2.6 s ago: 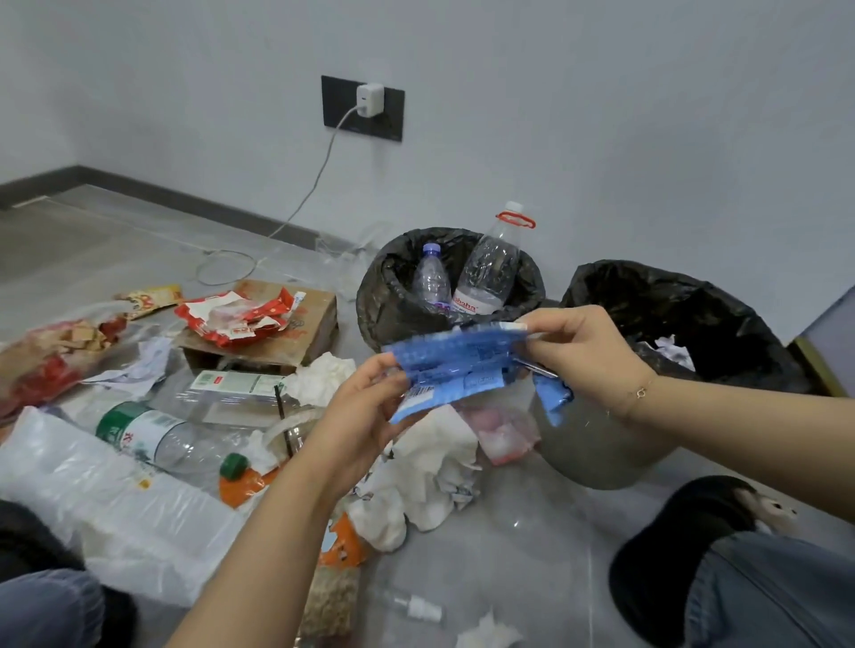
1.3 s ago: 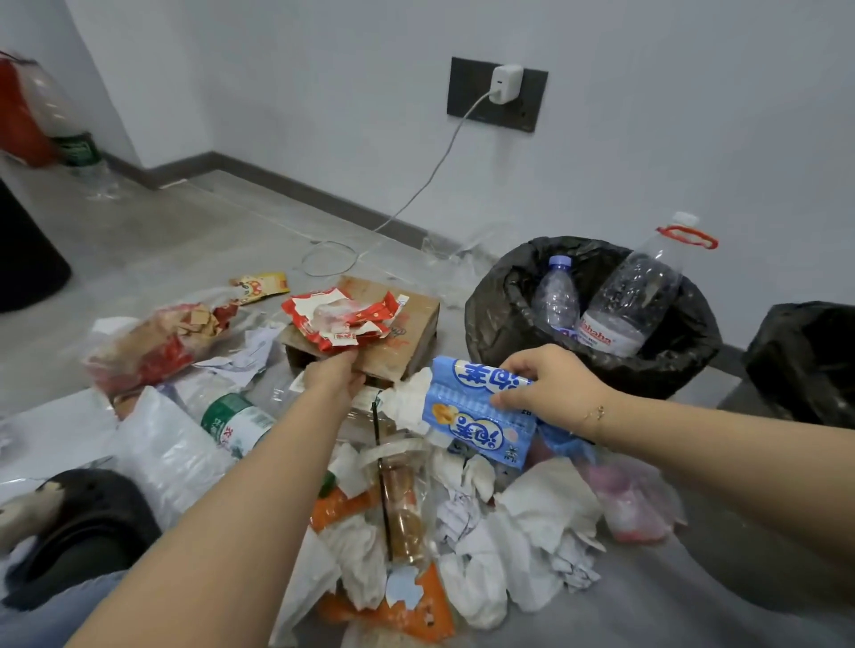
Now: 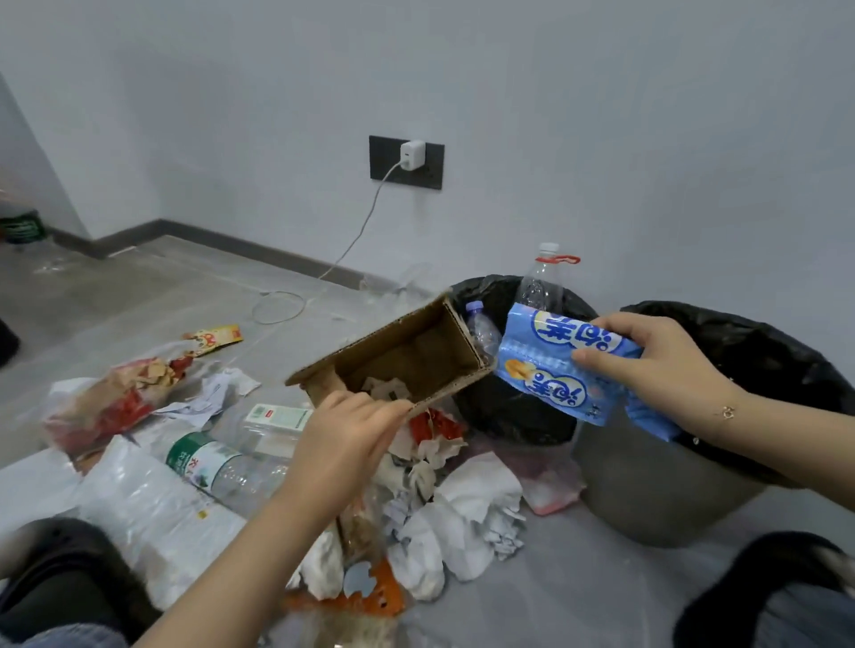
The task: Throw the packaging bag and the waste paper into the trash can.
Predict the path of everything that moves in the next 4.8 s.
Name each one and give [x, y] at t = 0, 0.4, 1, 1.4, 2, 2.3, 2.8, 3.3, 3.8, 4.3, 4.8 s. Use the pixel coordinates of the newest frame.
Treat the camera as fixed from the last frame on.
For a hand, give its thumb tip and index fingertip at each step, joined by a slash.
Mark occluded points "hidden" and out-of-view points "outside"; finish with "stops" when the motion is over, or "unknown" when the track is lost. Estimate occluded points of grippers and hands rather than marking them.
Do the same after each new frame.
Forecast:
blue snack bag: [561, 363] [574, 369] [559, 525] [590, 525] [585, 559] [580, 565] [623, 555] [626, 554] [626, 545] [551, 521] [558, 533]
brown cardboard box: [394, 361] [436, 412] [496, 565] [526, 566] [505, 584] [505, 584] [505, 584] [505, 584] [562, 560] [580, 522] [565, 517]
white paper scrap: hidden hidden hidden [514, 561] [518, 564] [520, 575] [580, 492] [726, 326] [687, 384] stops
left hand: [403, 417]/[409, 407] [392, 432]/[408, 430] [449, 562]/[455, 547] [475, 608]/[481, 586] [510, 599]/[504, 557] [519, 596]/[507, 555] [598, 451]/[587, 473] [736, 316]/[714, 327] [544, 516]/[536, 426] [495, 447]/[491, 480] [474, 447]/[471, 467]
right hand: [573, 354]/[574, 352] [581, 356]/[585, 355] [551, 515]/[563, 516] [580, 496]/[606, 505] [587, 522]/[608, 531] [596, 533]/[598, 540] [624, 529]/[625, 534] [641, 526]/[641, 537] [637, 514]/[648, 528] [572, 514]/[570, 506] [589, 536]/[595, 509]

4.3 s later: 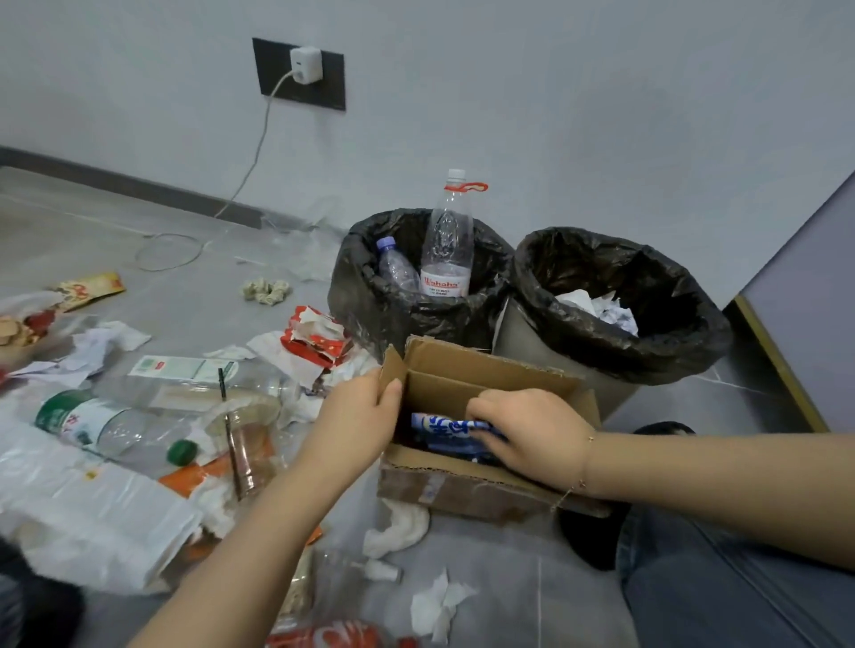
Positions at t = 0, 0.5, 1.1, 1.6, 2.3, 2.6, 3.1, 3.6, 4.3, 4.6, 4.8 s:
blue snack bag: [452, 436] [463, 447] [558, 529] stops
brown cardboard box: [481, 434] [469, 432] [489, 452] [549, 465] [567, 511] [556, 505] [572, 519] stops
twisted white tissue: [397, 528] [397, 528] [397, 528] [397, 528] [380, 495] [358, 451] [322, 407] [332, 377] [586, 286] [570, 292] [570, 292]
large white tissue: [390, 450] [390, 450] [390, 450] [390, 450] [390, 450] [390, 450] [384, 436] [410, 403] [636, 267] [603, 297] [603, 297]
left hand: [396, 373]/[392, 405] [377, 376]/[376, 396] [392, 367]/[390, 393] [373, 456]/[379, 435] [370, 499]/[364, 495] [347, 457]/[336, 452] [319, 408]/[315, 389] [330, 373]/[328, 360] [591, 288]/[573, 259] [530, 296]/[548, 275] [442, 355]/[456, 335]
right hand: [469, 427]/[469, 420] [488, 445]/[495, 421] [462, 439]/[460, 381] [556, 407]/[543, 389] [601, 479]/[591, 459] [550, 434]/[545, 386] [397, 453]/[401, 427] [426, 390]/[443, 392] [630, 263]/[633, 257] [604, 298]/[603, 296] [523, 304]/[517, 298]

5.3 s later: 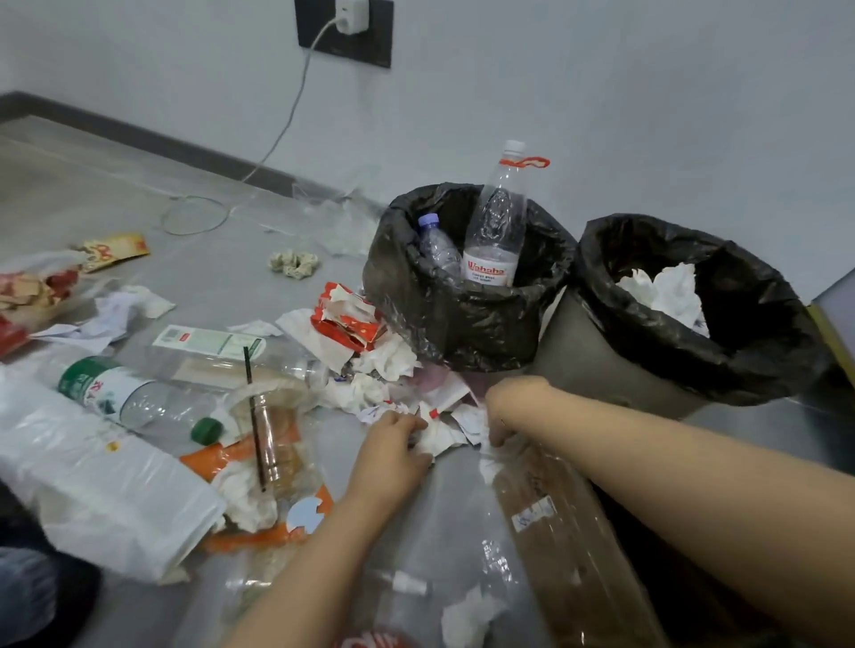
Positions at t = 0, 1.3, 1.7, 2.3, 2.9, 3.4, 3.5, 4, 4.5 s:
crumpled white tissue wad: [438, 432] [434, 453] [483, 396] [488, 398] [394, 400] [384, 404] [387, 405] [447, 353] [690, 256]
crumpled white paper: hidden hidden [482, 489] [482, 489] [482, 489] [450, 480] [452, 491] [594, 388] [805, 285]
left hand: [423, 456]/[424, 425] [403, 479]/[406, 468] [456, 422]/[465, 417] [495, 406]/[514, 418] [395, 414]/[388, 402] [383, 411]/[375, 401] [385, 411]/[376, 400] [446, 362]/[441, 345] [702, 262]/[677, 236]
right hand: [491, 437]/[496, 411] [507, 454]/[506, 450] [526, 422]/[523, 405] [538, 446]/[490, 421] [487, 457]/[448, 434] [468, 484]/[448, 460] [464, 493]/[445, 470] [546, 384]/[529, 353] [740, 287]/[761, 260]

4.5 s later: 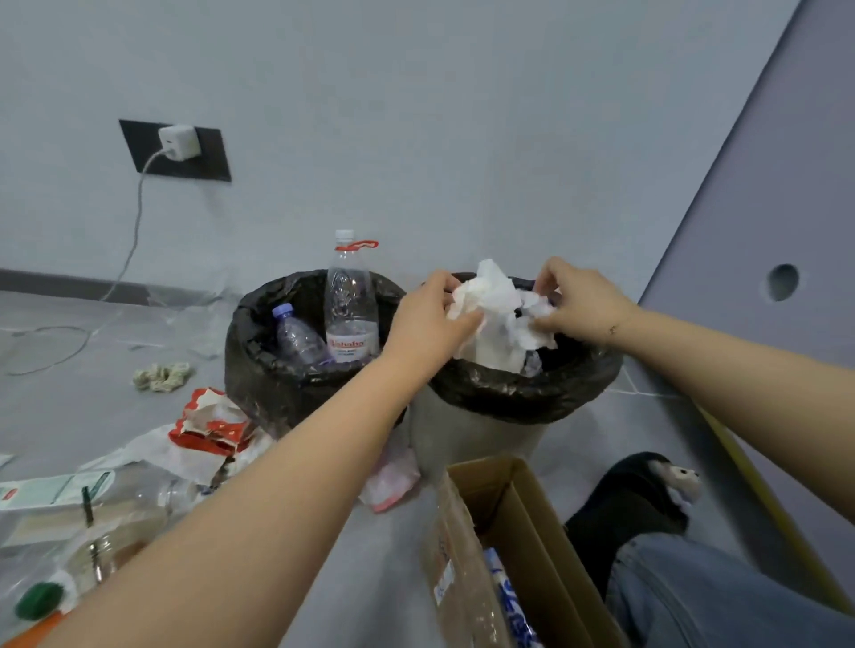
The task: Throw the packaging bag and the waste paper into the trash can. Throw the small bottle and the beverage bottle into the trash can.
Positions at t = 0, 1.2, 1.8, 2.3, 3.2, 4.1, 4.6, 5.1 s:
crumpled white tissue wad: [486, 305] [475, 334] stops
crumpled white paper: [536, 321] [520, 365] stops
small clear spray bottle: outside outside outside [229, 602] [180, 472] hidden hidden hidden
small white tissue: outside outside outside outside hidden hidden [410, 322] hidden
left hand: [482, 311]/[463, 293] [275, 640]/[291, 608] outside [210, 632]/[227, 607] [188, 490]/[192, 476] [294, 355]/[285, 335] [315, 386]/[307, 353] [303, 504]/[317, 486]
right hand: [526, 323]/[536, 298] [356, 573]/[348, 561] outside outside [319, 645]/[351, 570] [332, 323]/[364, 330] [385, 298]/[404, 310] [419, 316]/[413, 323]

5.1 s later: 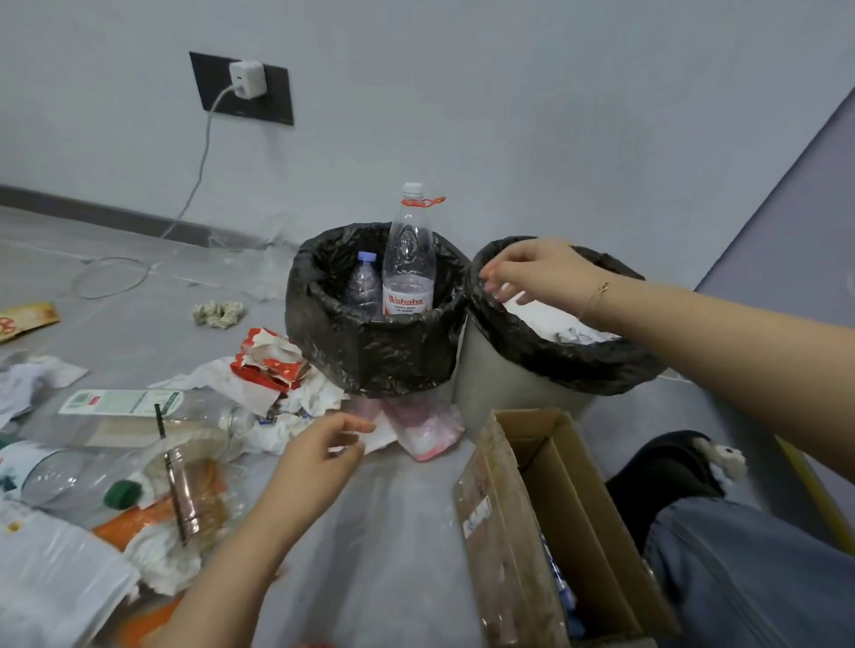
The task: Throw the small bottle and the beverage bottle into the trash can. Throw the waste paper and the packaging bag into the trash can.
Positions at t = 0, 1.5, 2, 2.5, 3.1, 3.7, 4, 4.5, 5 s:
red and green beverage bottle: hidden [339, 553] [366, 300] [415, 249] [397, 274] [400, 296] stops
clear plastic cup with black straw: [194, 488] [228, 443] [286, 322] [307, 256] [319, 253] [358, 240] [360, 258] stops
crumpled printed paper ball: [320, 460] [320, 460] [320, 460] [320, 460] [320, 460] [320, 460] [320, 460] [320, 460] [332, 485]
left hand: [362, 442]/[377, 426] [255, 462]/[189, 433] [310, 366]/[247, 307] [338, 272]/[265, 222] [351, 267]/[287, 221] [368, 260]/[340, 239] [341, 282]/[334, 266] [246, 456]/[245, 430] [281, 449]/[293, 417]
right hand: [492, 272]/[482, 280] [334, 500]/[355, 473] [385, 221]/[402, 237] [411, 189]/[434, 196] [418, 250]/[434, 261] [445, 251]/[441, 255] [414, 268]/[409, 270] [271, 426]/[279, 412] [339, 485]/[336, 467]

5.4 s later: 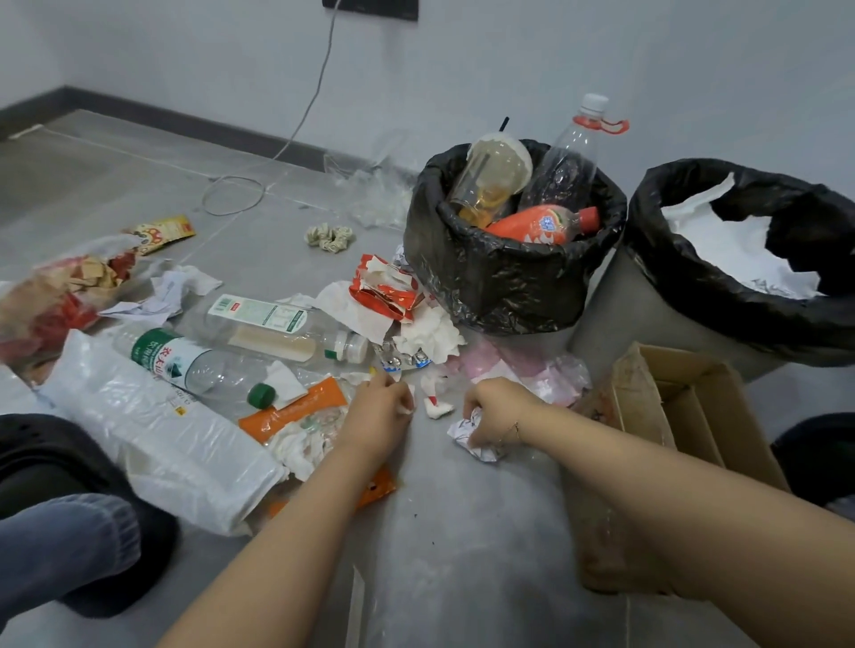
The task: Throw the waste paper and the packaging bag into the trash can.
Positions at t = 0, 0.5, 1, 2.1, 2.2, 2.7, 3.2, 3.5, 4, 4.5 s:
crumpled printed paper ball: [474, 436] [497, 339] [715, 177] [812, 289] [812, 289] [812, 289] hidden hidden hidden hidden
stained white tissue: [401, 397] [448, 346] [584, 255] [716, 234] [720, 231] [694, 238] [658, 260] [708, 256] [729, 259] [729, 259]
left hand: [408, 408]/[408, 404] [451, 332]/[445, 328] [582, 240]/[571, 235] [712, 231]/[684, 256] [727, 246]/[673, 282] [685, 225]/[674, 192] [681, 219]/[677, 181] [686, 219]/[668, 184] [471, 365]/[480, 347] [490, 411]/[496, 386]
right hand: [472, 435]/[463, 415] [488, 341]/[489, 319] [699, 180]/[700, 153] [788, 261]/[760, 256] [794, 267]/[763, 260] [674, 269]/[665, 208] [677, 294]/[656, 267] [718, 272]/[700, 235] [563, 336]/[546, 332] [560, 379]/[551, 374]

